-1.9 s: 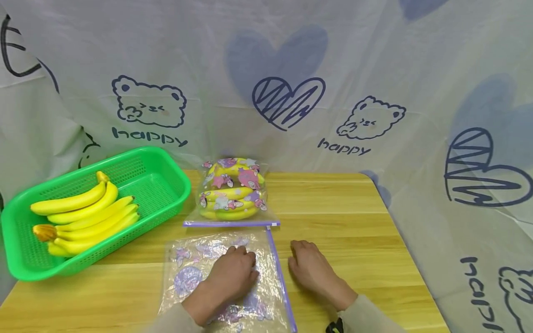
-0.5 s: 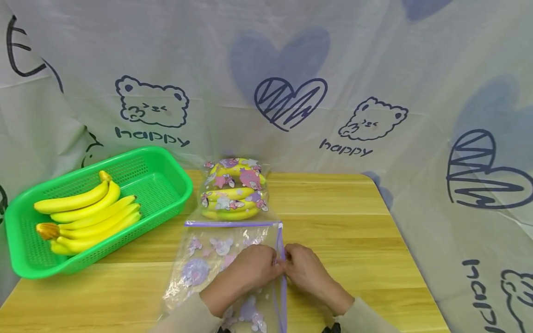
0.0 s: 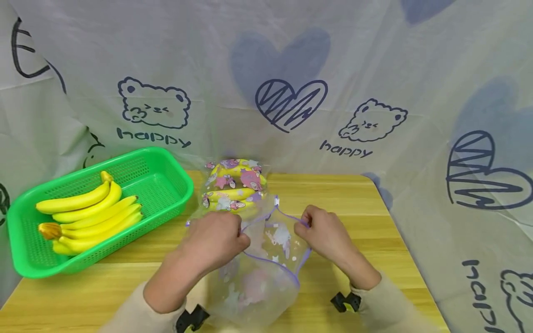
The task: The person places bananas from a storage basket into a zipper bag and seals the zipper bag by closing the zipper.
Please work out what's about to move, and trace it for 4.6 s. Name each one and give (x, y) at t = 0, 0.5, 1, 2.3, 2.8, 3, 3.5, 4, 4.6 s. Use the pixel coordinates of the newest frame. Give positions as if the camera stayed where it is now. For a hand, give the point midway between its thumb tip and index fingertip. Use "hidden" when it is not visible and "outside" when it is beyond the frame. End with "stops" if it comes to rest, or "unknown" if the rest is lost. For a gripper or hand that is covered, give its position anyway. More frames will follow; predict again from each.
clear zipper bag with purple zip: (257, 264) (260, 254) (278, 246) (246, 237) (259, 251) (257, 246) (253, 242) (260, 237) (261, 237)
left hand: (236, 236) (228, 223) (221, 228) (206, 210) (220, 230) (217, 225) (206, 216) stops
right hand: (297, 225) (285, 211) (306, 207) (280, 222) (277, 214) (274, 214) (278, 208) (285, 204) (289, 206)

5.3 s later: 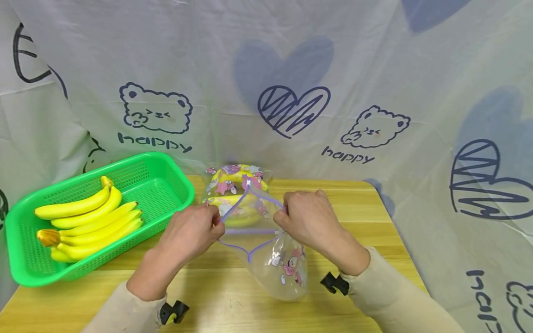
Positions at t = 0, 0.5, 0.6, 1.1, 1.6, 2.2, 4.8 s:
clear zipper bag with purple zip: (268, 248) (267, 248) (266, 248) (267, 250) (267, 250) (267, 251) (282, 265)
banana bunch with yellow stem: (85, 206) (85, 206) (85, 206) (85, 206) (85, 206) (85, 206) (128, 191)
left hand: (215, 225) (212, 225) (212, 225) (215, 224) (217, 223) (190, 212) (136, 189)
right hand: (286, 214) (287, 215) (287, 215) (284, 217) (285, 218) (286, 218) (287, 228)

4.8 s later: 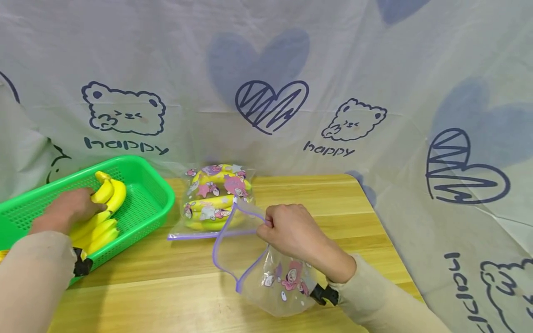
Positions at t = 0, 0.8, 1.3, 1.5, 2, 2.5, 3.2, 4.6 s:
clear zipper bag with purple zip: (268, 265) (269, 266) (270, 266) (270, 264) (270, 264) (266, 260) (267, 257) (253, 275)
banana bunch with yellow stem: (98, 200) (104, 198) (108, 197) (109, 197) (107, 183) (135, 185) (185, 234) (211, 256)
right hand: (271, 227) (269, 227) (270, 227) (271, 227) (271, 226) (268, 222) (268, 220) (246, 239)

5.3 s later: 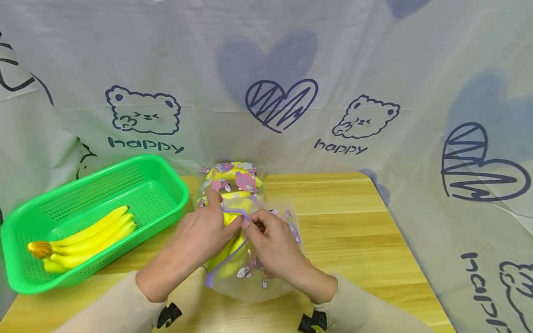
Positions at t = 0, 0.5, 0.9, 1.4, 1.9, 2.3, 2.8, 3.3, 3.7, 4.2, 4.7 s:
clear zipper bag with purple zip: (254, 259) (249, 251) (257, 241) (260, 239) (264, 238) (267, 246) (257, 241) (256, 243) (254, 243) (250, 243) (247, 244)
banana bunch with yellow stem: (229, 248) (241, 246) (267, 254) (269, 252) (270, 253) (275, 257) (260, 257) (259, 258) (257, 259) (255, 260) (253, 261)
left hand: (229, 204) (237, 210) (211, 221) (220, 216) (223, 214) (216, 233) (204, 222) (195, 223) (199, 221) (197, 219) (196, 215)
right hand: (245, 223) (250, 214) (260, 208) (285, 218) (295, 214) (299, 213) (291, 209) (298, 207) (292, 207) (288, 207) (285, 211)

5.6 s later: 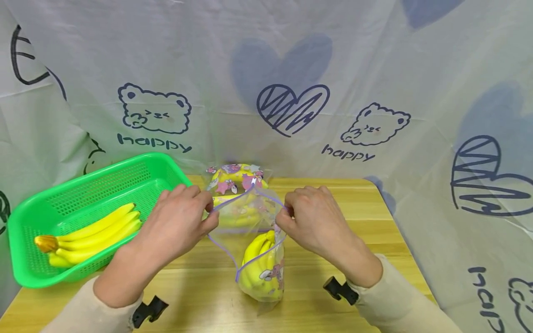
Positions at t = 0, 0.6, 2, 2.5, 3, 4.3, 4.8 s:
banana bunch with brown stem: (93, 238) (93, 238) hidden (100, 220) (107, 217) (103, 208) (99, 204)
left hand: (211, 211) (148, 203) unknown

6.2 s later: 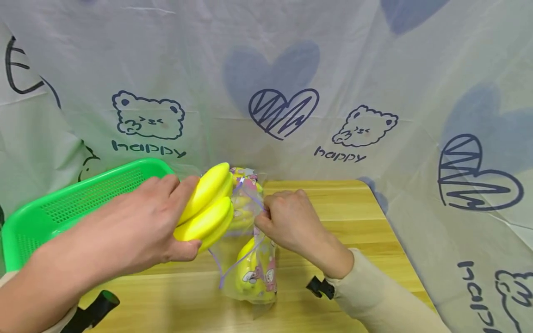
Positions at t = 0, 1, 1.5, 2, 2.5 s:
clear zipper bag with purple zip: (248, 250) (243, 268) (242, 261) (243, 261) (246, 256)
banana bunch with yellow stem: (252, 269) (254, 282) stops
banana bunch with brown stem: (198, 215) (213, 244) (222, 246) (236, 241) (248, 248)
left hand: (198, 216) (228, 208) (234, 199) (242, 219) (207, 232)
right hand: (272, 215) (258, 230) (258, 226) (261, 221) (271, 220)

